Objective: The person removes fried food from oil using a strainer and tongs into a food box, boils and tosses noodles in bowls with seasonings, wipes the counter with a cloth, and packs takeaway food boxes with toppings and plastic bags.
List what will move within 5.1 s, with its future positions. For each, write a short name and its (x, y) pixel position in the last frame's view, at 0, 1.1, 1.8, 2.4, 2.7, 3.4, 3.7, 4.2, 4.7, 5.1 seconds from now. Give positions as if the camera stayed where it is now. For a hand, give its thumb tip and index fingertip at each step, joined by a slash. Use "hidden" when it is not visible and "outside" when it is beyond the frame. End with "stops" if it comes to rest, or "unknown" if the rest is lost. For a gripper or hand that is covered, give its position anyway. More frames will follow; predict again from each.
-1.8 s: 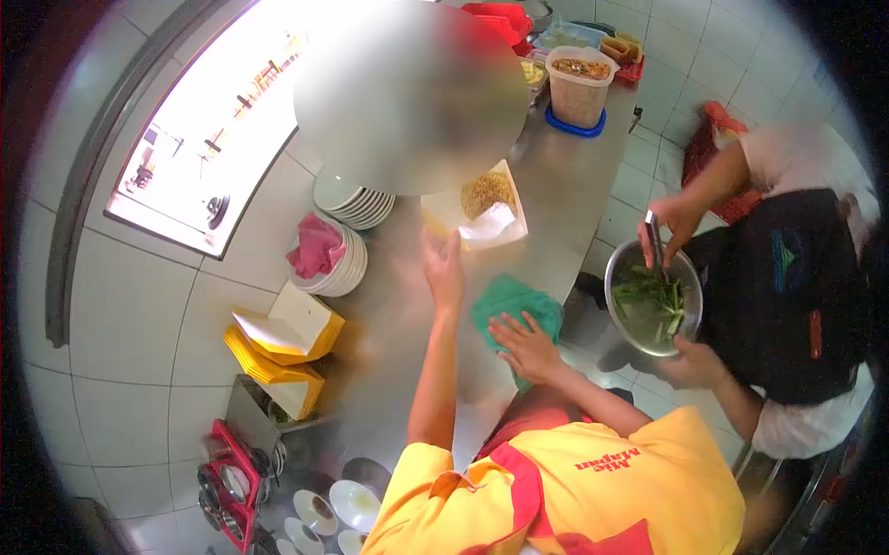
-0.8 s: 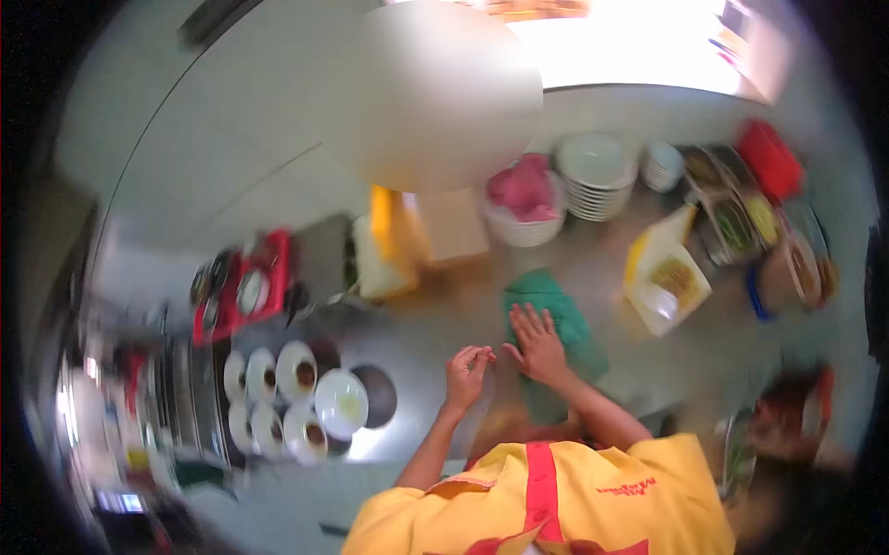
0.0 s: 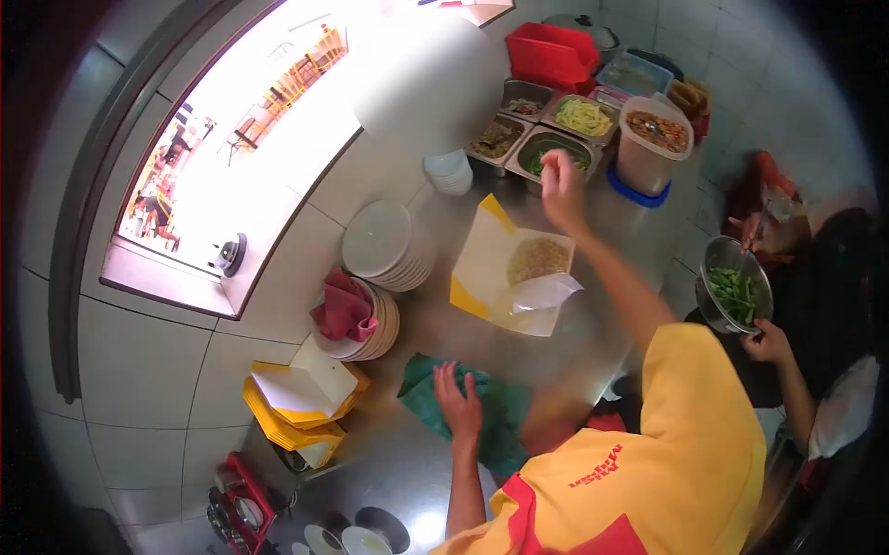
green cloth: (465, 405) (472, 401) (502, 444) hidden hidden hidden hidden (576, 321) stops
left hand: (469, 375)/(455, 365) (472, 370)/(458, 362) (508, 408)/(493, 402) (652, 457)/(644, 452) (673, 434)/(666, 435) (732, 344)/(729, 351) (748, 249)/(745, 252) (638, 66)/(636, 72) (616, 62)/(613, 65) (613, 64)/(610, 66)
right hand: (547, 168)/(544, 166) (422, 210)/(430, 198) (616, 484)/(624, 469) (759, 461)/(762, 448) (775, 383)/(769, 380) (791, 292)/(791, 295) (764, 162)/(763, 165) (672, 64)/(668, 65) (653, 70)/(652, 71) (645, 63)/(645, 66)

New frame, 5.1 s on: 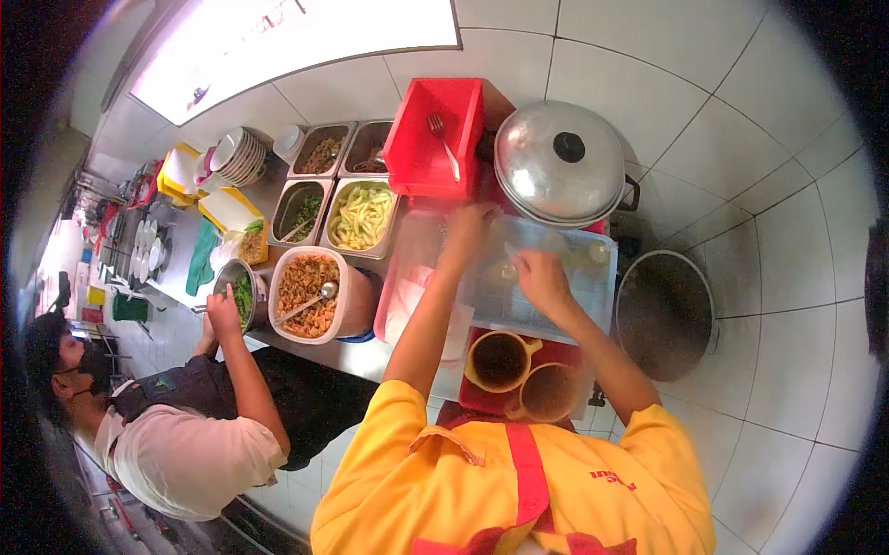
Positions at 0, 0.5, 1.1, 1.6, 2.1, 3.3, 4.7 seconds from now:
small clear sauce pouch: (554, 244) (554, 244) (554, 244) (554, 244) (554, 244) (558, 250) (496, 235)
small clear sauce pouch: hidden (552, 269) (547, 271) (536, 284) (489, 277) (486, 275) (486, 289)
left hand: (494, 212)/(494, 210) (467, 223)/(467, 209) (498, 260)/(497, 246) (482, 255)/(483, 250) (488, 247)/(472, 244) (480, 269)/(481, 266) (474, 307)/(467, 292)
right hand: (514, 261)/(521, 264) (489, 240)/(490, 239) (542, 271)/(548, 265) (542, 274)/(544, 269) (493, 276)/(495, 274) (552, 253)/(550, 245) (590, 261)/(595, 257)

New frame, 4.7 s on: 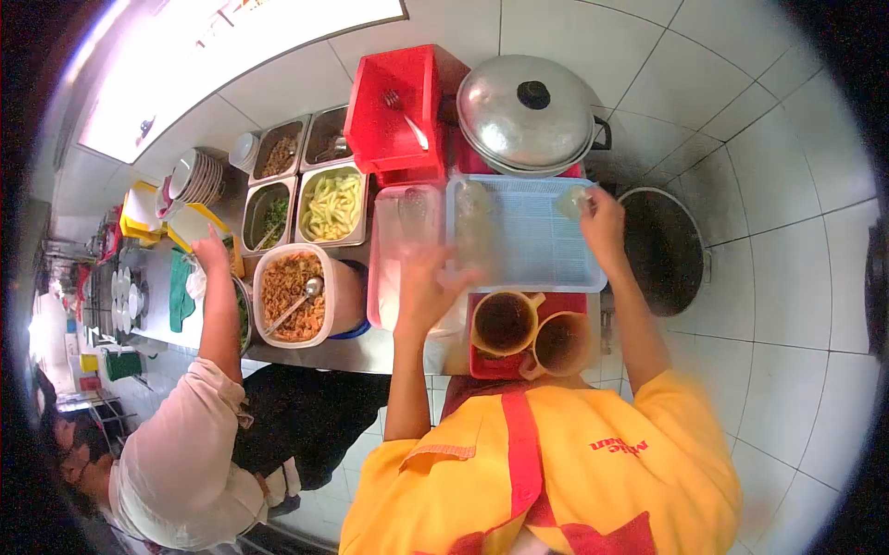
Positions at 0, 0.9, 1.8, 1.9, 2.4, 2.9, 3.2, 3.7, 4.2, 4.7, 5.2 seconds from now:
perforated metal tongs: (413, 218) (413, 218) (413, 218) (413, 218) (413, 218) (410, 225) (411, 217) (417, 216) (553, 240) (390, 212) (348, 180)
red and white plastic packet: (404, 261) (404, 261) (404, 261) (404, 261) (404, 261) (404, 261) (403, 253) (406, 237) (541, 252) (384, 231) (373, 252)
stack of white plastic bags: (414, 298) (414, 298) (414, 298) (414, 298) (411, 303) (387, 299) (392, 300) (396, 287) (419, 256) (400, 269) (404, 272)
small clear sauce pouch: (571, 204) (567, 203) (504, 193) (499, 200) stops
left hand: (468, 270)/(458, 256) (466, 290)/(455, 273) (454, 296)/(443, 280) (446, 293)/(436, 274) (425, 329)/(394, 304) (361, 329)/(363, 323) (367, 324)/(365, 308) (366, 309)/(354, 297) (405, 234)/(391, 222) (427, 277)/(418, 263) (358, 258)/(351, 245)
right hand: (575, 204)/(579, 199) (576, 192)/(578, 192) (502, 192)/(500, 187) (505, 198)/(506, 190) (421, 284)/(427, 278) (402, 252)/(416, 240) (396, 234)/(414, 202) (392, 219)/(401, 223) (541, 234)/(531, 228) (359, 213)/(372, 210) (342, 204)/(359, 199)

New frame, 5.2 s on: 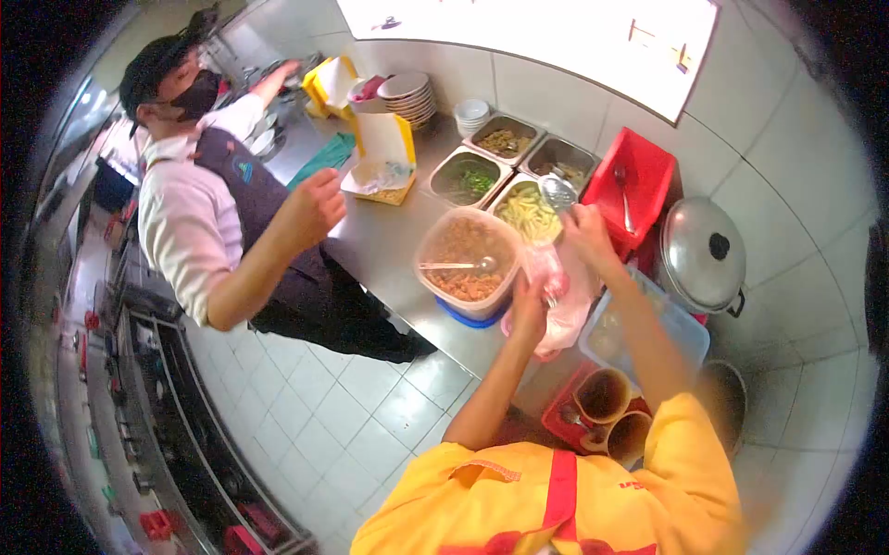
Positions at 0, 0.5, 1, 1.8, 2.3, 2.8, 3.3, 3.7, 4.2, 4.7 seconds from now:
perforated metal tongs: (567, 208) (554, 213) (546, 205) (543, 215) (422, 146) (365, 139) (457, 184) (541, 233) stops
red and white plastic packet: (547, 275) (485, 381) (407, 367) (375, 333) (359, 332) (343, 354) (389, 346) (431, 404) (435, 466) (424, 450)
left hand: (542, 271)/(536, 256) (486, 391)/(486, 374) (404, 371)/(407, 360) (370, 339)/(377, 326) (354, 338)/(357, 325) (342, 361)/(344, 352) (381, 348)/(392, 341) (429, 411)/(441, 394) (433, 467)/(438, 450) (421, 452)/(427, 435)
right hand: (556, 222)/(566, 229) (562, 223)/(564, 196) (549, 204)/(554, 202) (545, 217)/(550, 215) (428, 154)/(431, 148) (376, 145)/(379, 139) (546, 233)/(552, 219) (486, 429)/(490, 427) (566, 413)/(571, 412) (564, 429)/(566, 430)

